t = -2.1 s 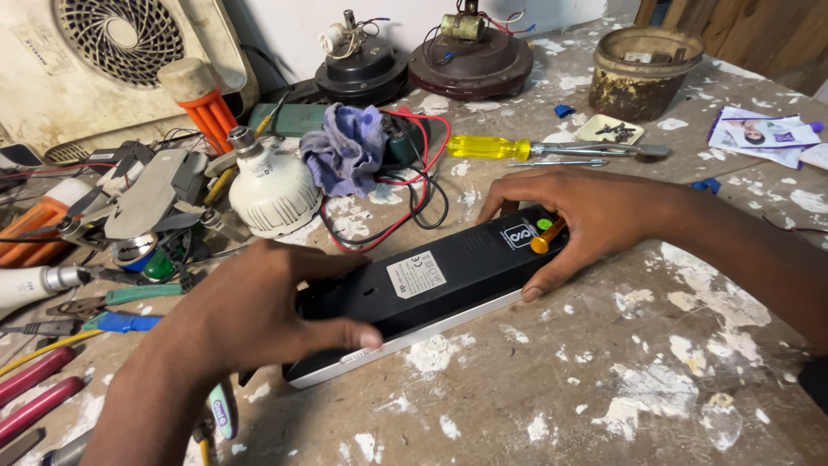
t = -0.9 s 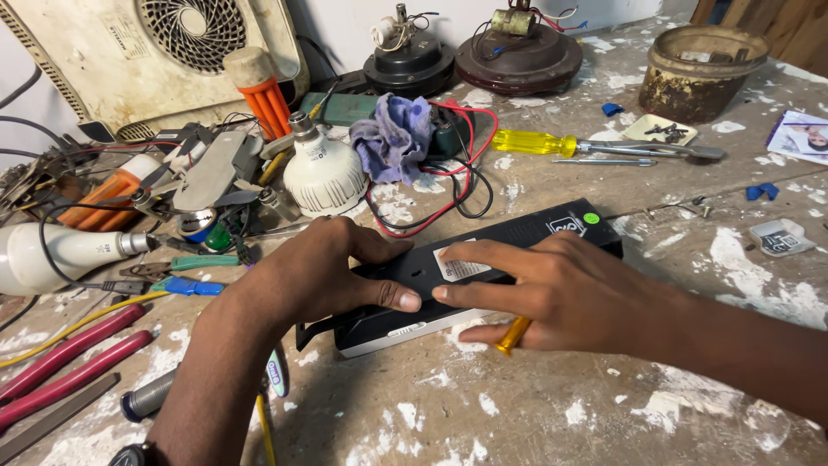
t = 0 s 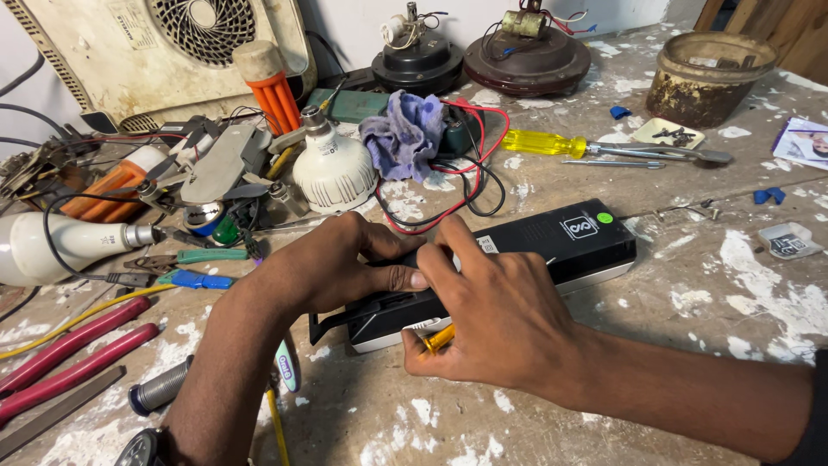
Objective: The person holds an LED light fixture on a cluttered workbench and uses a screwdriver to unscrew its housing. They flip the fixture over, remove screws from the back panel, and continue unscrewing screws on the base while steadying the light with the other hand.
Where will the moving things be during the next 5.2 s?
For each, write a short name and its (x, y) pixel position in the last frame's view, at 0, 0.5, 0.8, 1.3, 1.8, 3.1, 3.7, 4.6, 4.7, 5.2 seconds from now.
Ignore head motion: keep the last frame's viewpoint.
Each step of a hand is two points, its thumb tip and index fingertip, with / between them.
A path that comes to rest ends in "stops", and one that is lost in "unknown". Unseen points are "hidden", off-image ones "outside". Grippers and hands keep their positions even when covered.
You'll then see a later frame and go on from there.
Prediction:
black and white LED light fixture: (481, 276) (498, 272) (538, 259) (537, 248) (639, 225) (640, 219) (598, 226) (553, 227) stops
small orange precision screwdriver: (445, 335) (471, 331) (543, 274) (781, 129) outside outside (749, 193) (703, 190) stops
left hand: (422, 288)/(415, 273) (427, 281)/(432, 252) (475, 273)/(482, 225) (526, 277)/(516, 263) (746, 237)/(707, 221) (781, 159)/(759, 161) (695, 262)/(707, 208) (638, 263)/(661, 202) stops
right hand: (410, 342)/(440, 275) (431, 341)/(453, 283) (551, 303)/(542, 277) (791, 155)/(771, 156) outside outside (739, 220)/(709, 194) (706, 213)/(670, 195) (706, 213)/(671, 197) (706, 216)/(678, 205)

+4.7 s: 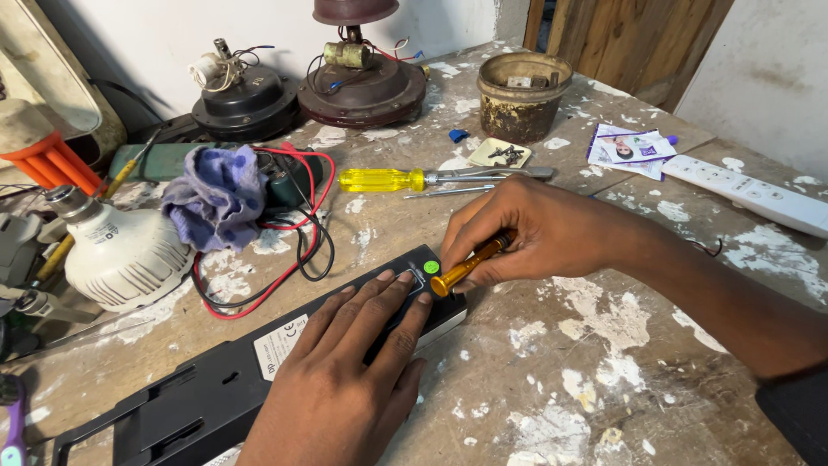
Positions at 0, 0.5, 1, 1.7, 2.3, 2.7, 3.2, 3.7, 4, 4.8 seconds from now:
small orange precision screwdriver: (472, 264) (473, 273) (468, 278) (460, 212) (451, 225) (449, 225) (450, 224) (447, 247) stops
right hand: (480, 291)/(442, 279) (477, 297)/(446, 290) (474, 302)/(445, 295) (458, 216)/(443, 213) (447, 237)/(438, 234) (445, 239)/(437, 235) (440, 241)/(437, 238) (441, 271)/(416, 248) (441, 269)/(418, 220) (452, 246)/(413, 233)

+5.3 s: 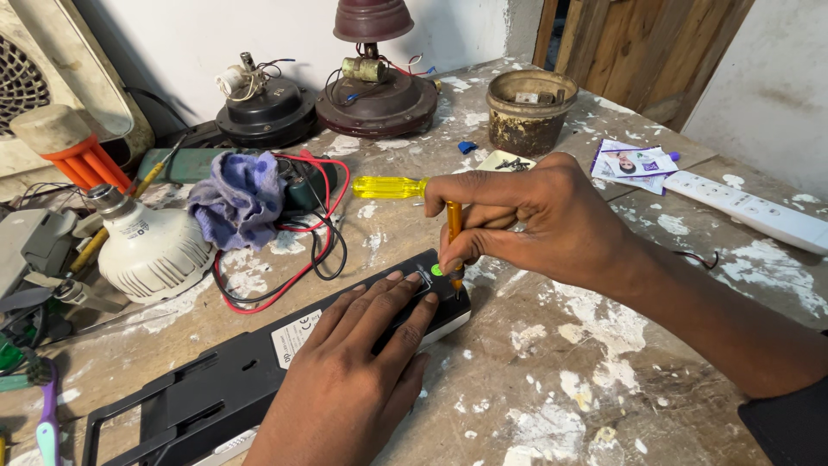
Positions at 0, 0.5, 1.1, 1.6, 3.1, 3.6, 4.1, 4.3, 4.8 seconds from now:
small orange precision screwdriver: (455, 241) (449, 241) (450, 238) (445, 241) (448, 247) (442, 244) (444, 252) stops
right hand: (453, 247)/(426, 200) (448, 246)/(409, 197) (447, 247)/(417, 207) (438, 254)/(414, 194) (447, 246)/(421, 186) (435, 256)/(409, 190) (450, 252)/(409, 221) (451, 254)/(415, 219) (438, 264)/(416, 185)

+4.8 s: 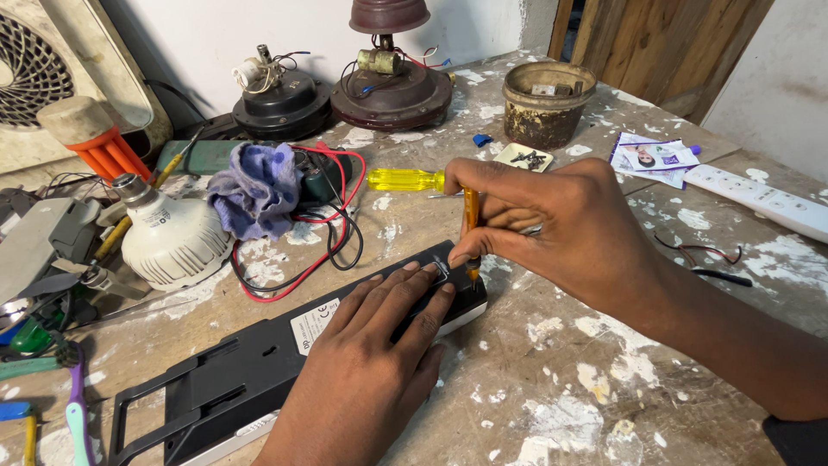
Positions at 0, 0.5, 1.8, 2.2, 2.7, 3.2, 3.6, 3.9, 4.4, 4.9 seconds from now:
right hand: (466, 245)/(446, 164) (477, 225)/(443, 196) (492, 234)/(448, 214) (463, 246)/(453, 187) (485, 224)/(441, 200) (473, 239)/(442, 201) (465, 233)/(448, 174) (470, 237)/(447, 194) (472, 250)/(469, 225) (465, 241)/(444, 201)

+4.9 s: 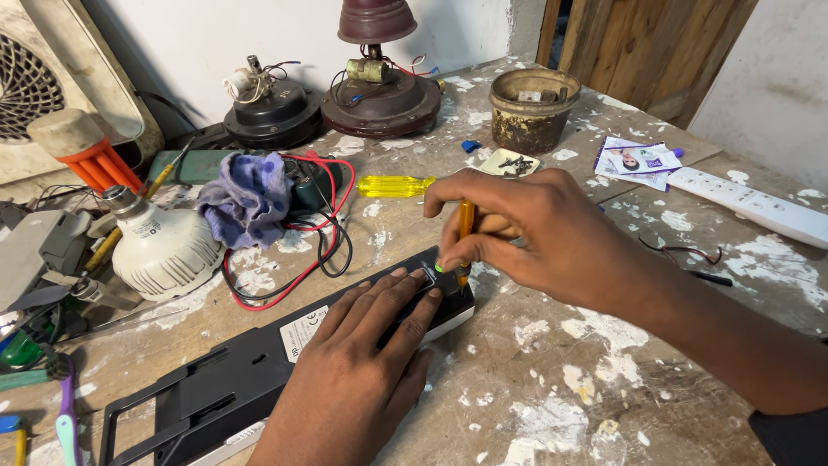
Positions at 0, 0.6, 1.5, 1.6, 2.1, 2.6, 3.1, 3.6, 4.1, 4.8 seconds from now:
small orange precision screwdriver: (466, 239) (466, 241) (461, 243) (461, 245) (455, 255) (450, 252) (450, 246) (550, 206) (606, 233) (596, 236)
right hand: (450, 251)/(429, 212) (468, 236)/(435, 215) (455, 247)/(414, 213) (466, 245)/(418, 220) (477, 238)/(424, 219) (450, 254)/(429, 196) (444, 238)/(433, 195) (530, 233)/(531, 222) (621, 262)/(607, 240) (610, 263)/(594, 240)

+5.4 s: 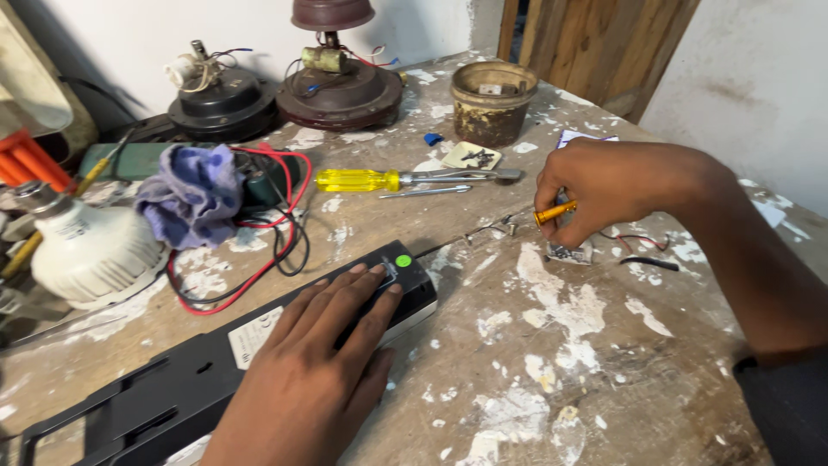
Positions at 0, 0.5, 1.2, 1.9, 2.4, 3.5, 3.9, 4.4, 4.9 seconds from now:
black and white LED light fixture: (268, 352) (261, 366) (225, 383) (318, 354) (306, 366) (305, 360) (308, 357) (299, 365) (316, 354)
small orange precision screwdriver: (559, 210) (488, 217) (415, 311) (367, 344) (337, 461) outside outside (294, 377) (270, 399)
small metal screw: hidden (461, 247) (364, 344) hidden hidden outside outside hidden hidden
left hand: (390, 364)/(393, 288) (261, 335)/(243, 297) (179, 398)/(160, 340) outside/(243, 331) outside/(248, 412) outside/(240, 383) outside/(248, 380) outside/(256, 402) outside/(245, 370)
right hand: (558, 248)/(543, 228) (471, 255)/(457, 229) (401, 351)/(368, 339) (354, 371)/(326, 364) outside (309, 465)/outside (312, 454)/outside (290, 380)/(277, 381) (271, 406)/(277, 386)

